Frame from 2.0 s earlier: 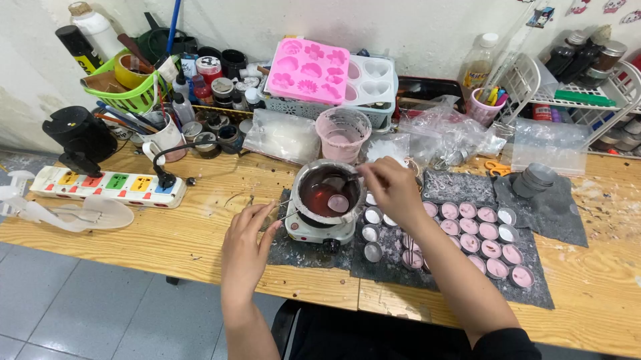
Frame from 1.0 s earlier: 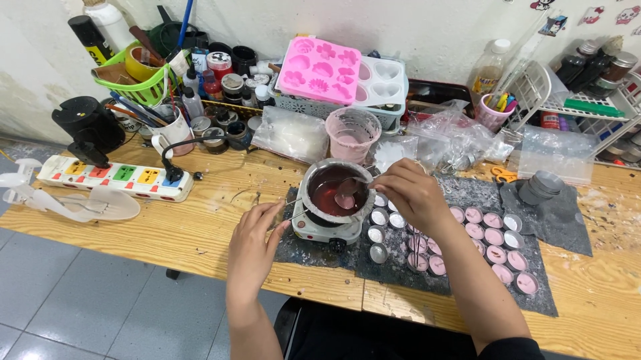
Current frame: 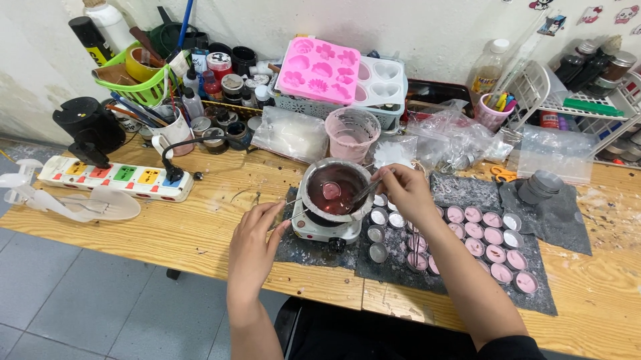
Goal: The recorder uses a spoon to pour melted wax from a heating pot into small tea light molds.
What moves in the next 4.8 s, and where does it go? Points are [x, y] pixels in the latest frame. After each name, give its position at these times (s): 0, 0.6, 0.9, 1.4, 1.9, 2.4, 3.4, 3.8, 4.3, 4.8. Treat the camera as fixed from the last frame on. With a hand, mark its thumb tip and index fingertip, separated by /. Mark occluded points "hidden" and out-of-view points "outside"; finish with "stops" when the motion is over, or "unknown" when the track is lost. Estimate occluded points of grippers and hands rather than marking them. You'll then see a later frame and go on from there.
metal spoon: [364, 195] [358, 174] [351, 183] [351, 188] [352, 182] [350, 183] [355, 190] [355, 187] [346, 186] [347, 192]
right hand: [381, 172]/[373, 180] [382, 174]/[378, 171] [369, 188]/[366, 185] [368, 196]/[361, 192] [366, 192]/[365, 188] [367, 192]/[362, 187] [371, 189]/[367, 189] [369, 190]/[366, 187] [365, 195]/[360, 190] [364, 198]/[359, 193]

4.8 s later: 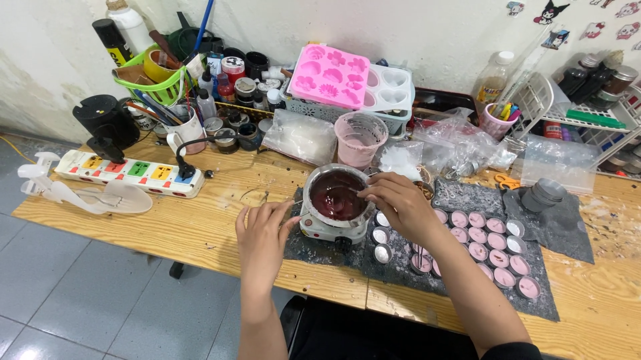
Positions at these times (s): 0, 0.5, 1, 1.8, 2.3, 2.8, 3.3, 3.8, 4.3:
right hand: [369, 199]/[364, 194] [373, 195]/[368, 189] [365, 197]/[364, 191] [366, 202]/[362, 196] [368, 203]/[363, 196] [372, 197]/[371, 193] [396, 173]/[386, 177] [362, 200]/[361, 193] [368, 201]/[366, 194]

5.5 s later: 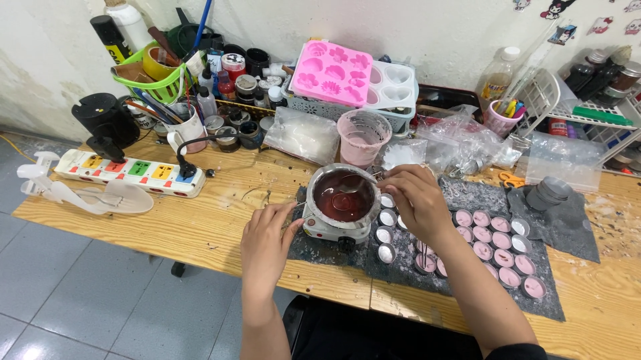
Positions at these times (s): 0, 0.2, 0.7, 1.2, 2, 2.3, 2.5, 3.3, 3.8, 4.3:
metal spoon: [364, 181] [363, 193] [370, 198] [356, 191] [376, 206] stops
metal tweezers: [425, 253] [425, 253] [425, 253] [425, 253] [425, 253] [426, 249] [427, 246] [408, 180] [349, 195] [372, 181]
tea light tin with melting wax: [344, 203] [344, 203] [344, 203] [344, 203] [344, 203] [344, 203] [344, 203] [344, 203] [332, 205] [348, 191]
right hand: [385, 188]/[381, 185] [377, 192]/[375, 189] [389, 180]/[384, 185] [371, 200]/[371, 195] [410, 198]/[405, 192] [422, 229]/[437, 240] [420, 239]/[436, 249] [415, 179]/[404, 183] [352, 195]/[359, 192] [376, 183]/[380, 180]

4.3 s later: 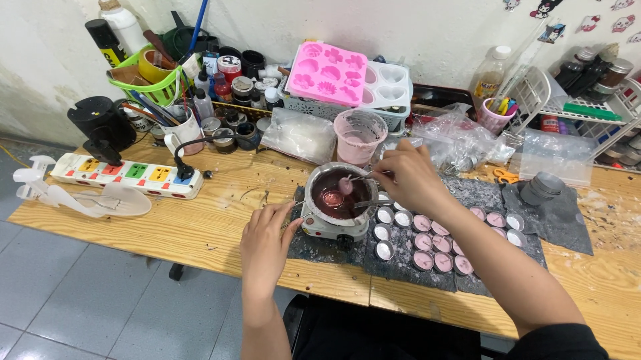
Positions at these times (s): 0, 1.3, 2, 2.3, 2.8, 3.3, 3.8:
metal tweezers: [369, 176] [382, 220] [388, 223] [388, 223] [389, 223] [388, 225] [410, 185]
tea light tin with melting wax: [346, 186] [354, 212] [358, 211] [357, 211] [357, 211] [356, 211] [376, 178]
right hand: [372, 180]/[377, 177] [394, 235]/[392, 225] [397, 234]/[400, 228] [397, 233]/[400, 228] [398, 232]/[401, 225] [399, 236]/[402, 231] [416, 188]/[421, 186]

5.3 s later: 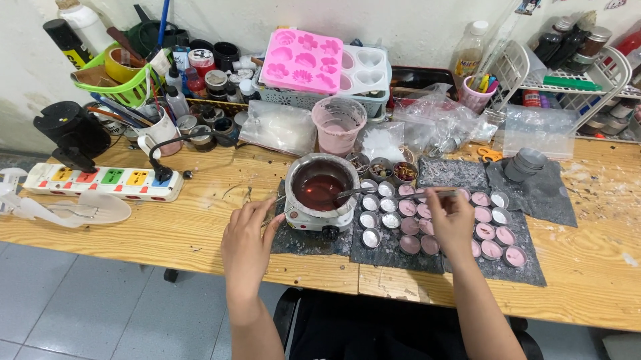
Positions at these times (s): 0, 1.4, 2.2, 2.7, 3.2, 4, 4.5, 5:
metal spoon: [354, 192] [343, 191] [335, 176] [342, 171] [335, 169] [338, 202] [351, 202] [351, 202]
metal tweezers: [425, 195] hidden [390, 220] [390, 220] [390, 220] [393, 211] [395, 207] [386, 159]
right hand: [425, 196]/[425, 196] [349, 193]/[346, 186] [352, 176]/[350, 174] [355, 172]/[354, 170] [349, 180]/[348, 176] [344, 197]/[347, 195] [385, 213]/[407, 215] [393, 164]/[392, 154]

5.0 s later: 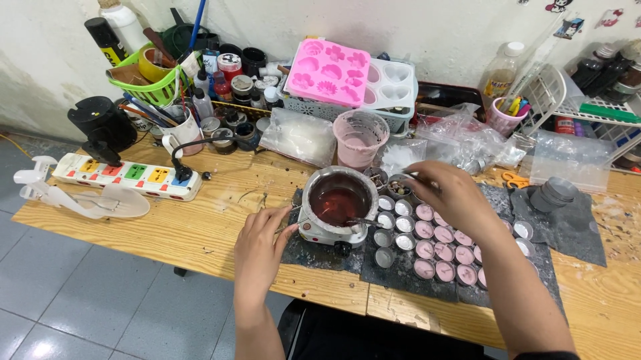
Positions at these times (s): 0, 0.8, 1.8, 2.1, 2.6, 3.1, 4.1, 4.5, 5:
metal tweezers: [406, 177] [346, 189] [490, 177] [480, 202] [485, 200] [452, 218] [450, 223] [450, 223] [458, 201]
pink tea light candle: [424, 229] [424, 229] [424, 229] [424, 229] [424, 229] [424, 229] [425, 226] [424, 225] [422, 197]
right hand: [413, 182]/[412, 171] [362, 193]/[356, 187] [504, 192]/[499, 191] [488, 206]/[491, 203] [496, 204]/[499, 201] [458, 223]/[460, 218] [459, 227]/[462, 225] [462, 229]/[464, 226] [474, 210]/[475, 206]

